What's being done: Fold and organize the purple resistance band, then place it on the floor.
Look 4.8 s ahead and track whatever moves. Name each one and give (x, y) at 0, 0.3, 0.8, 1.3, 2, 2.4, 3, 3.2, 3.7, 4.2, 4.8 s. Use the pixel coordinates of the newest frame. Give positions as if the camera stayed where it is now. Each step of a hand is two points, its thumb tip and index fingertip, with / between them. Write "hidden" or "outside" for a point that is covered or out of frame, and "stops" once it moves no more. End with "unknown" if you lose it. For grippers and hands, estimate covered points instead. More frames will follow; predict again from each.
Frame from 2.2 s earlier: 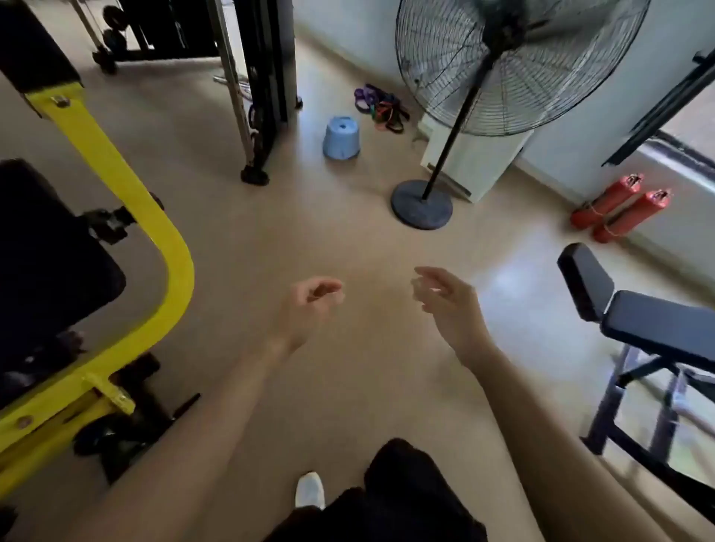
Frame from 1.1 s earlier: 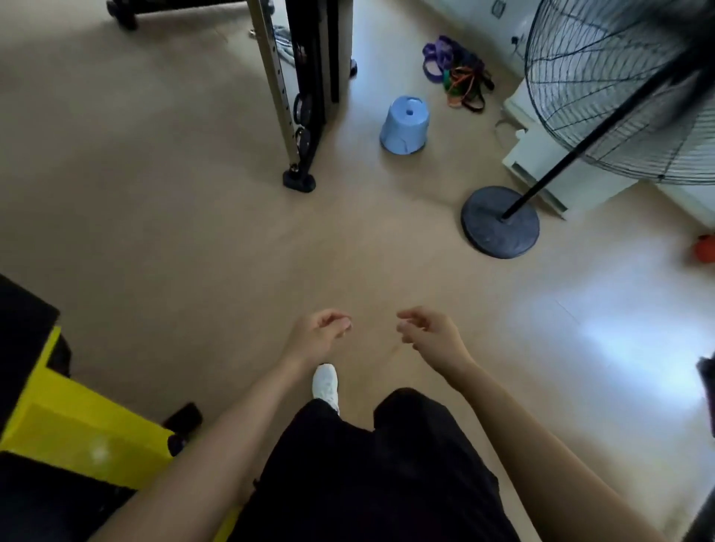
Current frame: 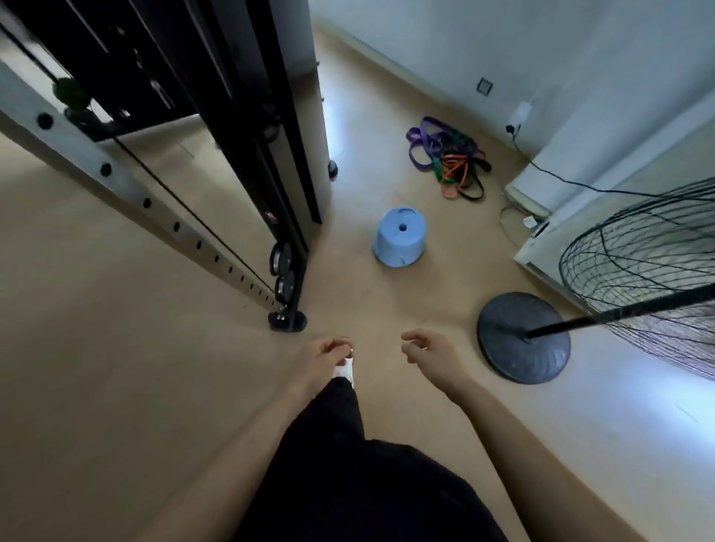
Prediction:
purple resistance band: (425, 141) (425, 141) (425, 141) (425, 141) (425, 141) (425, 141) (434, 137) (438, 133) (429, 135) (444, 124) (443, 135)
left hand: (347, 351)/(355, 352) (337, 240)/(344, 244) (382, 144)/(386, 148) (419, 67)/(424, 68) (459, 60)/(459, 63) (445, 114)/(445, 117) (440, 141)/(436, 143) (442, 127)/(434, 131) (447, 91)/(443, 101) (459, 65)/(460, 76) (423, 84)/(424, 90)
right hand: (405, 347)/(400, 342) (403, 241)/(400, 239) (439, 148)/(435, 148) (475, 89)/(471, 90) (495, 73)/(493, 71) (465, 120)/(466, 121) (460, 144)/(461, 145) (458, 143)/(459, 143) (441, 157)/(441, 157) (440, 116)/(443, 113) (448, 122)/(449, 124)

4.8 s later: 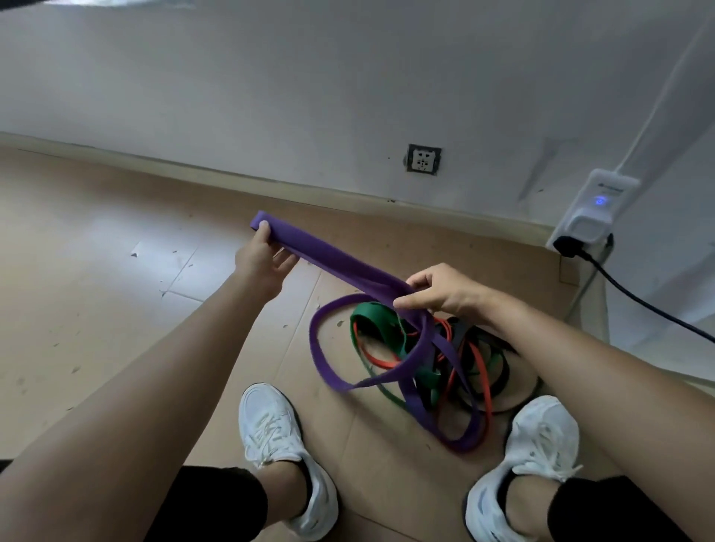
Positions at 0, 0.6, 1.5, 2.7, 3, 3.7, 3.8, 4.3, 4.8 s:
purple resistance band: (385, 307) (387, 300) (398, 318) (405, 293) (404, 296) (377, 282) (383, 287) (399, 207) (398, 176)
left hand: (271, 224)/(284, 234) (294, 238)/(307, 247) (385, 289)/(378, 276) (389, 249)/(396, 254) (384, 235)/(402, 229) (392, 198)/(399, 210) (397, 215)/(401, 223) (362, 274)/(361, 265) (357, 168)/(356, 140)
right hand: (394, 305)/(398, 304) (393, 272)/(381, 259) (388, 268)/(383, 269) (411, 235)/(404, 227) (404, 238)/(398, 229) (410, 234)/(391, 187) (409, 236)/(399, 212) (462, 141)/(459, 129) (450, 209)/(444, 179)

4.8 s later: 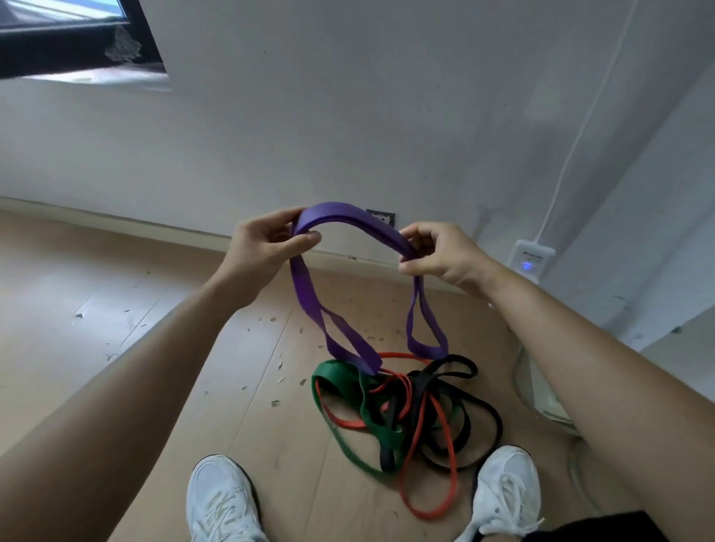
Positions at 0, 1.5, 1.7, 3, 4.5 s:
purple resistance band: (355, 240) (325, 262) (324, 283) (364, 283) (328, 221)
left hand: (316, 238)/(315, 213) (298, 254)/(303, 241) (305, 253)/(307, 241) (304, 384)/(311, 372) (313, 125)/(312, 111)
right hand: (400, 271)/(394, 245) (378, 288)/(376, 268) (339, 283)/(326, 231) (391, 217)/(393, 207) (330, 133)/(311, 94)

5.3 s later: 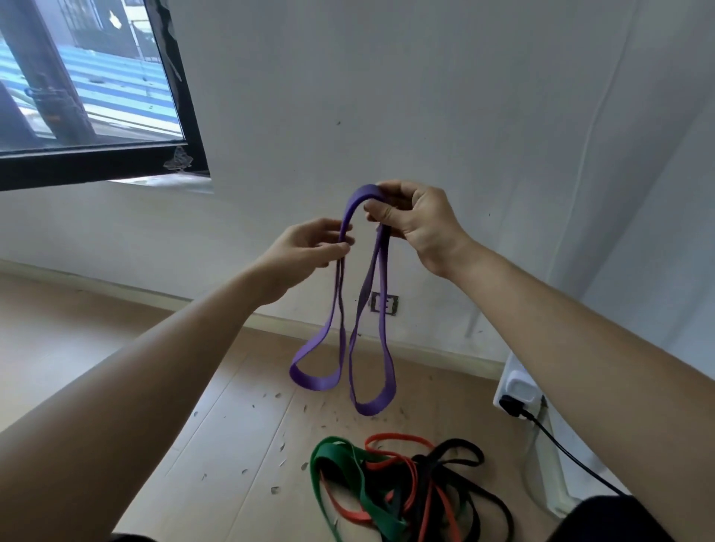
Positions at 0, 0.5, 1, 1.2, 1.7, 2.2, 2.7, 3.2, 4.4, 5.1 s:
purple resistance band: (355, 296) (363, 317) (342, 301) (336, 290) (334, 310) (301, 313) (309, 312) (314, 299) (353, 334) (327, 327)
left hand: (345, 248)/(351, 230) (362, 226)/(361, 214) (330, 187)/(325, 188) (317, 188)/(313, 183) (267, 216)/(273, 202) (292, 225)/(310, 204) (273, 208)/(281, 188) (230, 192)/(234, 174) (331, 317)/(336, 285) (330, 281)/(332, 275)
right hand: (367, 209)/(370, 194) (369, 213)/(364, 202) (327, 295)/(351, 269) (327, 299)/(344, 276) (335, 316)/(337, 314) (298, 321)/(295, 297) (279, 313)/(281, 292) (307, 328)/(306, 311) (342, 308)/(334, 286) (345, 327)/(342, 315)

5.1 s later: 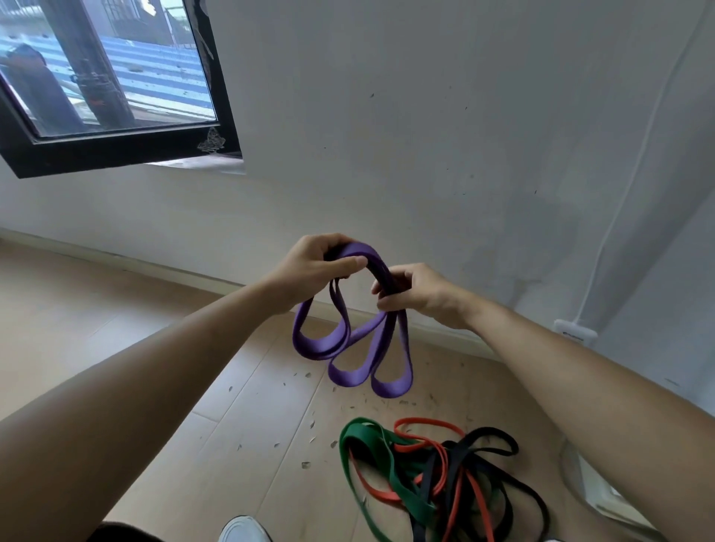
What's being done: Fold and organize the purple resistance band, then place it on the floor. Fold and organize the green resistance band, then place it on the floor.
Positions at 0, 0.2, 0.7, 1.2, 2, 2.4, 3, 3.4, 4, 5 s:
purple resistance band: (360, 307) (361, 286) (372, 299) (368, 334) (408, 342) (400, 361) (398, 356) (398, 346) (404, 348) (411, 363)
green resistance band: (380, 467) (380, 467) (380, 467) (380, 467) (380, 467) (380, 467) (380, 467) (380, 467) (380, 467) (378, 501)
orange resistance band: (436, 467) (436, 467) (436, 467) (436, 467) (436, 467) (436, 467) (436, 467) (436, 467) (436, 467) (439, 493)
left hand: (364, 260)/(366, 254) (340, 266)/(342, 264) (364, 287)/(366, 273) (373, 294)/(366, 285) (379, 336)/(376, 331) (372, 363)/(368, 362) (367, 352)/(368, 349) (366, 348)/(365, 345) (384, 383)/(380, 371) (344, 491)/(370, 480)
right hand: (378, 308)/(375, 296) (387, 290)/(384, 277) (381, 258)/(373, 240) (382, 314)/(382, 283) (416, 358)/(418, 350) (422, 383)/(415, 368) (425, 384)/(422, 372) (427, 367)/(423, 357) (425, 390)/(425, 353) (424, 457)/(423, 448)

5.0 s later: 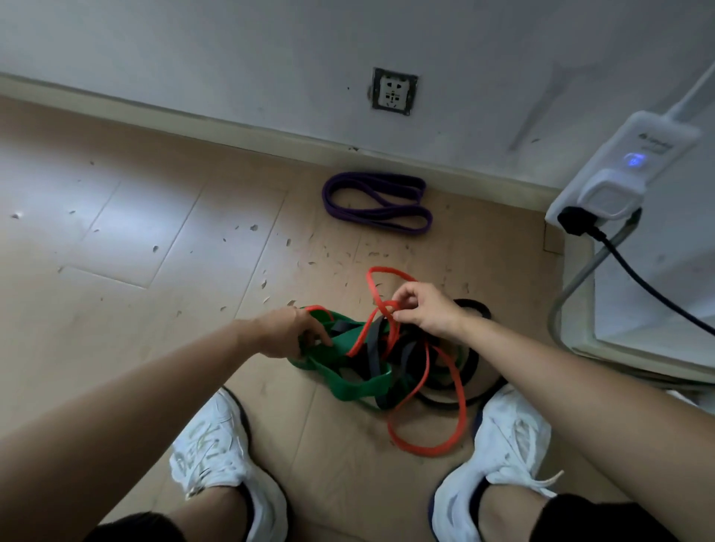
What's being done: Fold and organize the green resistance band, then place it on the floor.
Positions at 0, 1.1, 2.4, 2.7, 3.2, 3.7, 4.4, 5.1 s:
green resistance band: (341, 358) (324, 358) (303, 315) (293, 295) (295, 286) (356, 268) (381, 241) (342, 195)
orange resistance band: (408, 352) (401, 361) (394, 398) (375, 413) stops
left hand: (300, 355)/(331, 341) (282, 394)/(308, 319) (244, 218)/(242, 228) (266, 185)/(246, 199) (273, 119)/(237, 177) (320, 214)/(343, 218) (378, 227)/(371, 215) (318, 86)/(337, 86)
right hand: (393, 317)/(392, 308) (374, 355)/(337, 314) (445, 389)/(460, 382) (305, 347)/(330, 223) (276, 262)/(268, 251) (354, 215)/(333, 208) (388, 158)/(361, 147) (369, 178)/(363, 94)

